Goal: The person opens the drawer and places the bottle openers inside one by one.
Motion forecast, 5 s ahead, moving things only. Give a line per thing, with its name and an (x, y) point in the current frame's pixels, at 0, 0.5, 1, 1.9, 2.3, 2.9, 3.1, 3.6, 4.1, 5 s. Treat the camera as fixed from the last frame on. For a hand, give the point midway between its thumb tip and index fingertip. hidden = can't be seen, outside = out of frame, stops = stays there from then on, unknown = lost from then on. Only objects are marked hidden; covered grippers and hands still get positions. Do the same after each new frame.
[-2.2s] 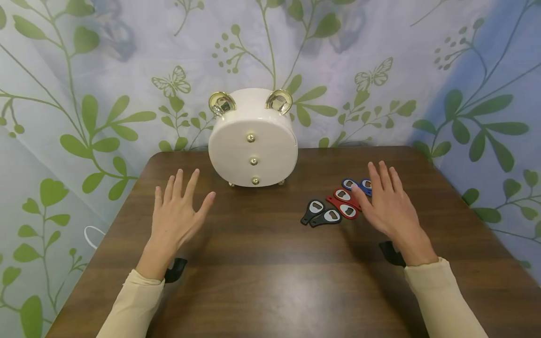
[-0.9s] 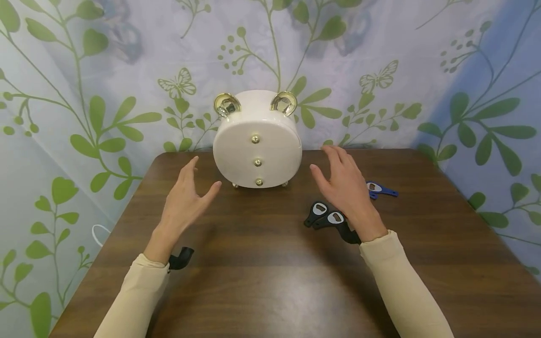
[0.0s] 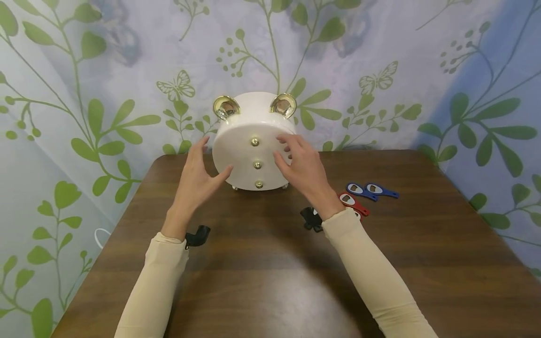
white half-round drawer with gold knob: (254, 137) (254, 137) (254, 137) (255, 138) (254, 139) (254, 144) (253, 145) (254, 149) stops
left hand: (224, 151) (230, 145) (233, 142) (232, 143) (231, 143) (228, 146) (226, 145) stops
right hand: (280, 146) (266, 142) (259, 144) (258, 143) (258, 145) (257, 152) (257, 156) (258, 161) (256, 161) (303, 143)

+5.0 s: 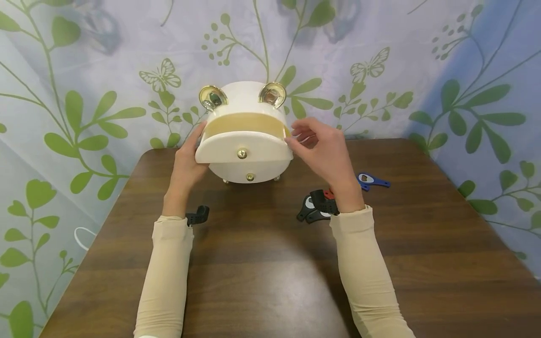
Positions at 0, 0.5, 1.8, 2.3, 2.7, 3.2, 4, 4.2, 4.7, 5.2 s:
right hand: (293, 135) (320, 135) (352, 162) (349, 173) (349, 176) stops

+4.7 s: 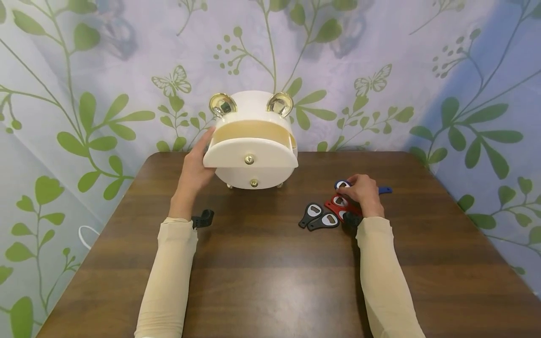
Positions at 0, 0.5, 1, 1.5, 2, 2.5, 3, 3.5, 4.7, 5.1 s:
blue bottle opener: (343, 186) (344, 187) (343, 188) (342, 172) (332, 153) (319, 140) (304, 133) (292, 135) hidden hidden
right hand: (349, 186) (347, 186) (345, 181) (347, 164) (342, 145) (330, 134) (315, 129) (303, 132) (291, 140) (297, 132)

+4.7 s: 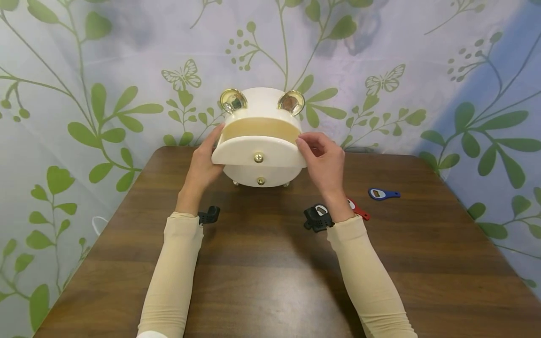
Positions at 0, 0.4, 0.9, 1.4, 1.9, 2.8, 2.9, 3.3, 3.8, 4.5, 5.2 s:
blue bottle opener: (382, 194) (382, 194) (382, 194) (382, 194) (382, 194) (374, 180) (373, 181) (370, 181) (362, 181) (360, 179) (359, 175)
right hand: (303, 138) (309, 131) (334, 127) (362, 139) (373, 161) (382, 183) (381, 183) (378, 183) (378, 180) (371, 181) (366, 184)

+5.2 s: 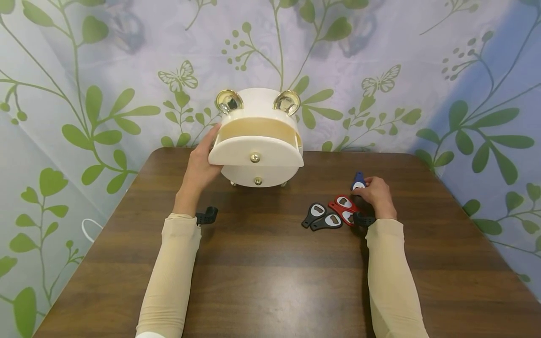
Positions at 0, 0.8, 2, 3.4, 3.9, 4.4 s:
blue bottle opener: (358, 184) (349, 163) (315, 127) (280, 136) hidden hidden
right hand: (364, 187) (361, 164) (329, 130) (286, 132) (297, 133) (312, 140)

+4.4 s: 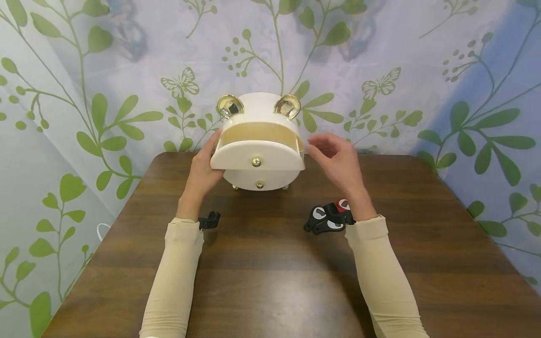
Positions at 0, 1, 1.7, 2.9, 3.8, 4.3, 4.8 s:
right hand: (312, 144) (329, 157) (344, 167) (347, 200) (345, 201) (345, 198) (344, 194)

